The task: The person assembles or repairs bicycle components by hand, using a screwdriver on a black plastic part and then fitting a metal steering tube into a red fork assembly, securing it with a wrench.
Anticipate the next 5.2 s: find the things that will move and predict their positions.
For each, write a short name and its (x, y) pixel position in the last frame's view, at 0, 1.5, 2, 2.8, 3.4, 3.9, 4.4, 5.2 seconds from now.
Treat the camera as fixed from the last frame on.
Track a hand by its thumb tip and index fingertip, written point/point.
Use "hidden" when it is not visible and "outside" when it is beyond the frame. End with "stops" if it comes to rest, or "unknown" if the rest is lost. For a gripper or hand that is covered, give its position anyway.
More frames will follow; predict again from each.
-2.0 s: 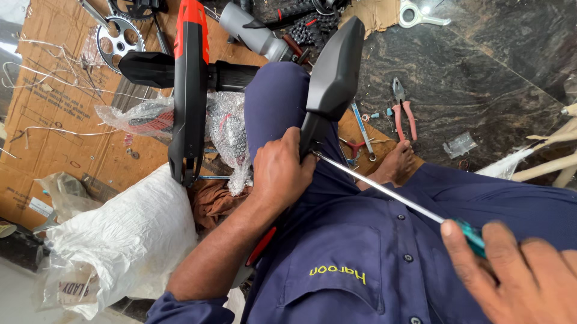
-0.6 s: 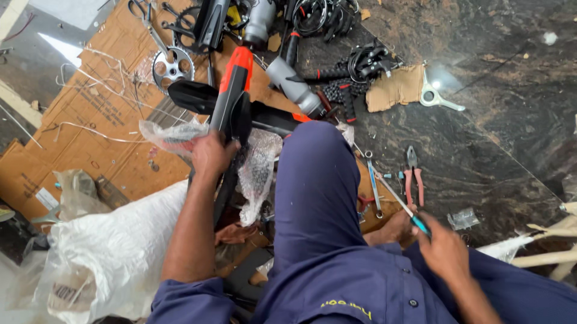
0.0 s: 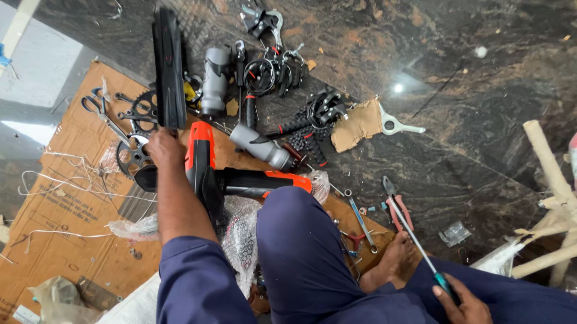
long screwdriver with teal handle: (424, 255) (436, 215) (404, 234) outside outside outside outside outside
black plastic mudguard with red oval stripe: (170, 74) (391, 322) outside (332, 297) (333, 294) (338, 293) (342, 290) (336, 287)
left hand: (177, 137)/(169, 132) (360, 319)/(355, 252) (340, 293)/(327, 242) (337, 271)/(314, 252) (338, 267)/(318, 255) (343, 272)/(317, 253) (342, 276)/(317, 254) (343, 274)/(322, 255)
right hand: (436, 285)/(446, 271) (399, 284)/(406, 257) (410, 287)/(418, 266) outside outside outside outside outside

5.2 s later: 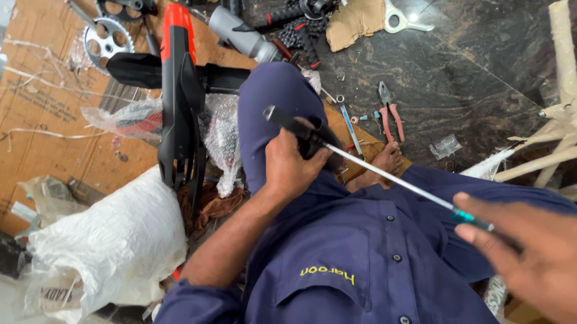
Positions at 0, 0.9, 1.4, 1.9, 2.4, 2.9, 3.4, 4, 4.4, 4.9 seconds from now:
long screwdriver with teal handle: (428, 196) (339, 114) (324, 134) (332, 144) stops
black plastic mudguard with red oval stripe: (320, 142) (156, 112) (161, 125) (177, 122) stops
red bicycle fork with steering tube: outside outside outside outside outside outside outside outside (368, 40) (399, 64)
black headset locknut: outside outside outside outside outside outside outside outside (535, 31) outside
black threaded headset bearing ring: hidden hidden hidden hidden hidden hidden outside outside (551, 40) outside
left hand: (328, 148)/(308, 127) (102, 173)/(110, 165) (139, 180)/(148, 183) (178, 65)/(155, 56) (267, 82)/(250, 71) (255, 104)/(240, 98) (367, 89)/(359, 72) (414, 4)/(406, 9) (379, 86)/(355, 65) (405, 85)/(402, 81)
right hand: (466, 227)/(464, 195) (336, 139)/(347, 118) (342, 165)/(332, 150) (461, 207)/(478, 193) outside outside outside (406, 177)/(438, 149) (451, 142)/(482, 119) (405, 116)/(425, 88)

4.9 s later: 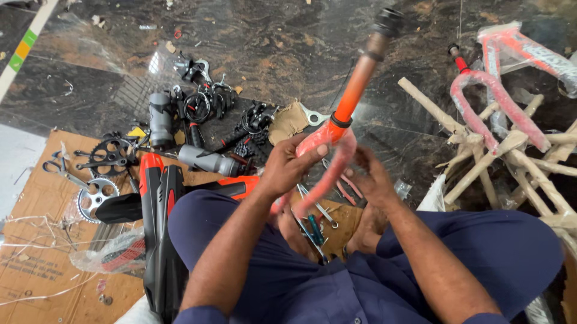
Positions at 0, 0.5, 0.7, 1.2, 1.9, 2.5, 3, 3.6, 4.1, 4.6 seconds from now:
red bicycle fork with steering tube: (332, 137) (324, 134) (314, 145) (310, 148) (308, 152) (309, 155) (307, 145) (298, 137) (317, 132) (319, 123)
black headset locknut: (391, 16) (320, 21) (284, 46) (268, 53) (275, 55) (275, 60) (283, 70) (293, 82) (323, 94) (313, 99)
black threaded headset bearing ring: (387, 29) (321, 30) (288, 55) (273, 61) (278, 63) (278, 67) (285, 79) (294, 92) (325, 105) hidden
left hand: (323, 149)/(324, 147) (309, 136)/(319, 146) (311, 135)/(319, 127) (310, 138)/(320, 130) (323, 151)/(318, 137) (303, 129)/(315, 117) (293, 114)/(303, 110) (313, 112)/(303, 106) (334, 123)/(320, 111) (340, 123)/(325, 108)
right hand: (344, 169)/(350, 147) (349, 162)/(345, 160) (345, 168)/(345, 163) (343, 172)/(348, 163) (337, 175)/(344, 169) (345, 173)/(341, 170) (353, 163)/(355, 150) (356, 167)/(360, 157) (335, 107)/(345, 83) (335, 112)/(320, 101)

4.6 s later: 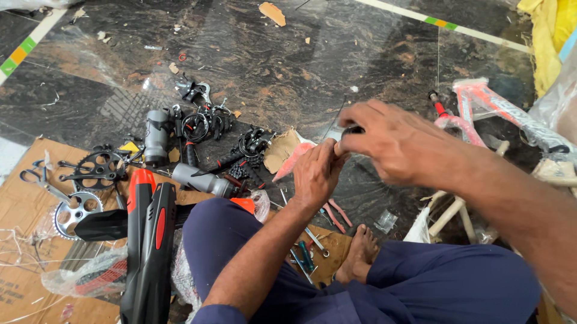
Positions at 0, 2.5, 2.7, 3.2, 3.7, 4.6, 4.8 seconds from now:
red bicycle fork with steering tube: (311, 155) (333, 161) (325, 163) (315, 158) (334, 162) (329, 160) (328, 160)
black headset locknut: hidden (463, 140) (348, 195) (335, 242) stops
black threaded headset bearing ring: hidden (336, 128) (328, 123) (349, 132) (409, 149) (397, 145) (399, 139)
left hand: (347, 156)/(334, 141) (346, 147)/(329, 143) (332, 156)/(321, 138) (335, 161)/(327, 137) (361, 173)/(360, 152) (358, 167)/(355, 146) (355, 166)/(354, 146)
right hand: (355, 146)/(341, 135) (388, 157)/(394, 142) (340, 212)/(345, 206) (355, 193)/(348, 191) (378, 181)/(377, 128) (396, 161)/(404, 134) (389, 166)/(390, 123)

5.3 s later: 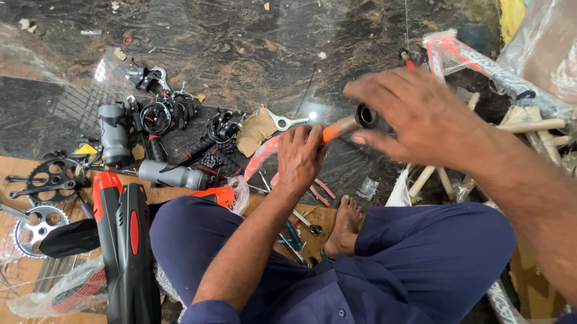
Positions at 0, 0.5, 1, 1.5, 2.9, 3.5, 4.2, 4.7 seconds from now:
black threaded headset bearing ring: (365, 115) (358, 115) (359, 108) (349, 139) (303, 226) (307, 217) stops
left hand: (326, 146)/(321, 126) (321, 146)/(315, 123) (324, 147)/(315, 125) (323, 151)/(302, 118) (312, 133)/(308, 121) (311, 141)/(299, 120) (307, 140)/(296, 121) (306, 143)/(296, 124)
right hand: (370, 138)/(350, 112) (370, 132)/(342, 120) (356, 135)/(351, 107) (324, 151)/(333, 130) (303, 234)/(303, 223) (314, 174)/(316, 169) (303, 123)/(311, 115) (306, 121)/(331, 90)

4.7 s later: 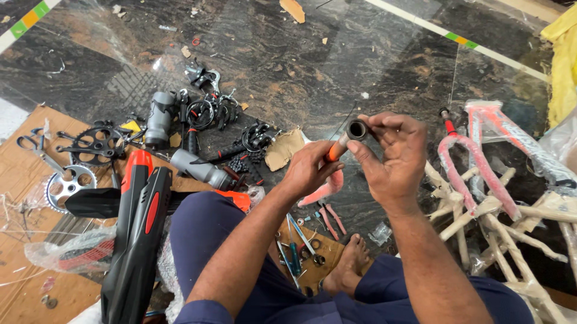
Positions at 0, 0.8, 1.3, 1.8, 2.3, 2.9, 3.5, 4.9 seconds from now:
red bicycle fork with steering tube: (330, 162) (347, 147) (340, 146) (333, 145) (336, 151) (339, 155) (341, 162) (331, 155)
large open-ended steel wrench: hidden hidden hidden hidden hidden (174, 240) (353, 143) (371, 197)
left hand: (342, 167)/(338, 147) (195, 199)/(180, 189) (182, 263)/(170, 240) (205, 285)/(203, 275) (203, 277)/(192, 269) (172, 218)/(186, 231) (378, 148)/(356, 108) (321, 163)/(315, 152)
right hand: (355, 144)/(388, 122) (351, 148)/(354, 143) unknown

